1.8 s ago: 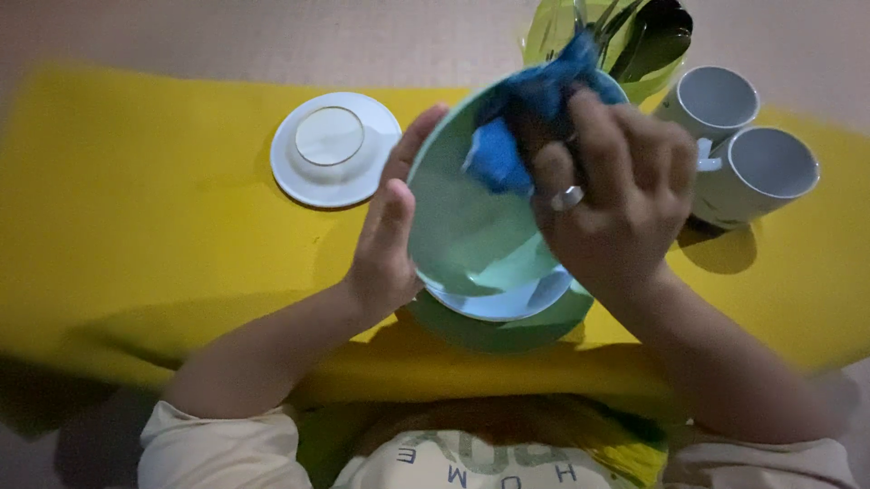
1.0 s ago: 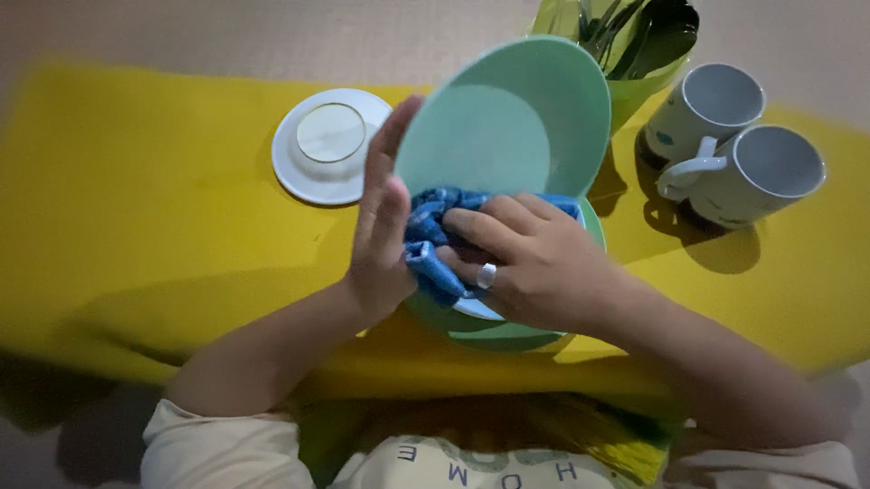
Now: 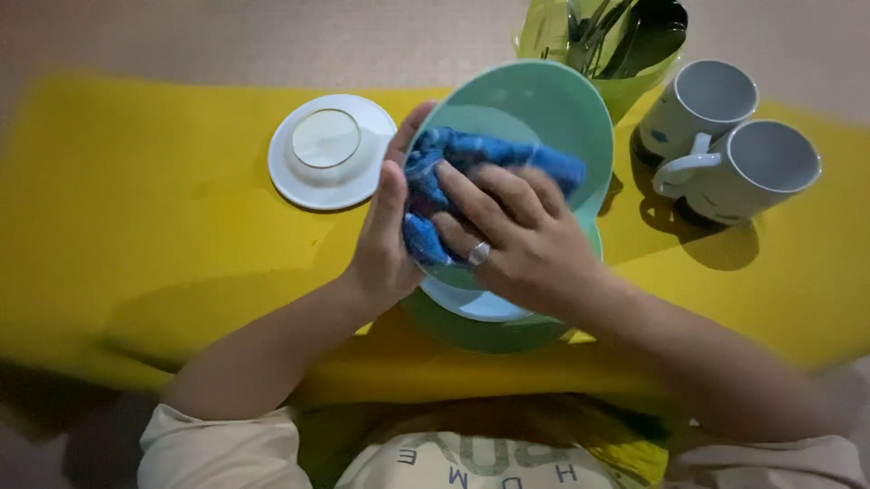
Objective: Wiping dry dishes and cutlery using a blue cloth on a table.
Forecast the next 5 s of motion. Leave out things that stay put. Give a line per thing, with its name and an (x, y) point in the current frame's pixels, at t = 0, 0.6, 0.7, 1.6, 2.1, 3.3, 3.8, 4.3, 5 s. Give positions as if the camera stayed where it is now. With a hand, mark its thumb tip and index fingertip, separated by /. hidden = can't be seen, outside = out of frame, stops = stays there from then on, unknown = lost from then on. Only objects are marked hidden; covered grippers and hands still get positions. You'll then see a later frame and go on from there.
mint green plate: (508, 170) (448, 125) (442, 119) (477, 150) (407, 91) (448, 80) (442, 104) (491, 180) (509, 165)
blue striped cloth: (473, 183) (535, 128) (522, 147) (540, 112) (459, 206) (567, 112) (463, 189) (542, 116) (581, 104)
left hand: (381, 168)/(432, 110) (306, 128)/(352, 62) (296, 124)/(344, 57) (369, 162)/(400, 94) (256, 102)/(326, 63) (313, 117)/(403, 93) (329, 131)/(432, 117) (418, 238)/(462, 225) (422, 299)/(469, 208)
right hand: (462, 242)/(440, 217) (537, 160)/(524, 114) (526, 184)/(514, 133) (529, 149)/(531, 113) (455, 244)/(421, 207) (547, 149)/(578, 91) (445, 234)/(405, 224) (511, 176)/(512, 137) (555, 162)/(579, 95)

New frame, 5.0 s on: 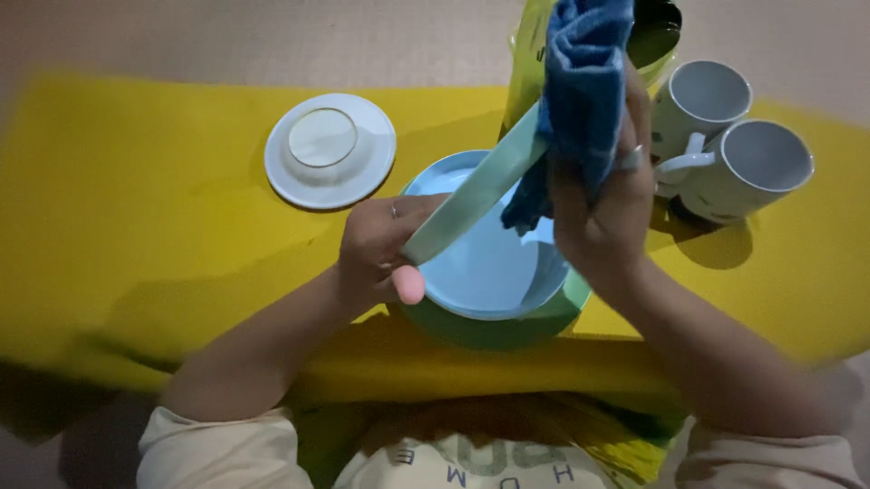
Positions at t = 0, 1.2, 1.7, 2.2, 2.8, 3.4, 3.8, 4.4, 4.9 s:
mint green plate: (506, 163) (476, 186) (413, 105) (473, 119) (499, 141) (488, 154) (393, 80) (482, 170) (441, 120)
blue striped cloth: (578, 102) (511, 144) (548, 101) (456, 206) (458, 202) (444, 232) (484, 176) (535, 104) (454, 219)
left hand: (419, 296)/(466, 206) (445, 253)/(454, 220) (274, 118)/(348, 89) (337, 133)/(439, 129) (361, 147)/(465, 153) (368, 159)/(452, 162) (240, 91)/(321, 62) (349, 146)/(426, 135) (296, 112)/(381, 98)
right hand: (551, 160)/(575, 93) (477, 212)/(484, 177) (532, 149)/(547, 79) (432, 269)/(409, 236) (443, 252)/(425, 230) (433, 300)/(399, 262) (468, 226)/(441, 220) (513, 153)/(507, 117) (439, 293)/(404, 271)

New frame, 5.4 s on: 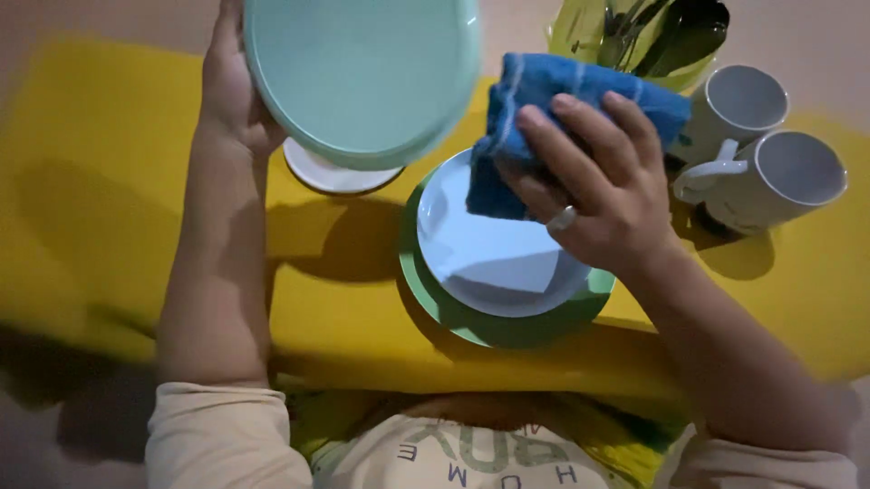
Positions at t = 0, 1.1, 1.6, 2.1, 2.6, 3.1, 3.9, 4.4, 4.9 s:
mint green plate: (362, 48) (360, 137) (367, 130) stops
blue striped cloth: (560, 125) (589, 129) (574, 141) (568, 147) (502, 180) (498, 151) (508, 164) (476, 250) (536, 167)
light blue plate: (504, 231) (504, 231) (504, 231) (518, 188) (550, 159) (541, 152) (559, 181) (564, 180) (561, 197)
left hand: outside (372, 91)/(372, 73) (451, 181)/(462, 135) (442, 136)/(448, 99) (419, 120)/(468, 94) (423, 141)/(458, 104) (434, 176)/(469, 106) (427, 185)/(477, 117) (443, 205)/(491, 121)
right hand: (522, 186)/(499, 176) (562, 172)/(545, 158) (547, 180)/(529, 169) (535, 191)/(524, 174) (494, 235)/(492, 223) (495, 219)/(492, 187) (509, 198)/(510, 172) (496, 293)/(457, 268) (538, 204)/(536, 183)

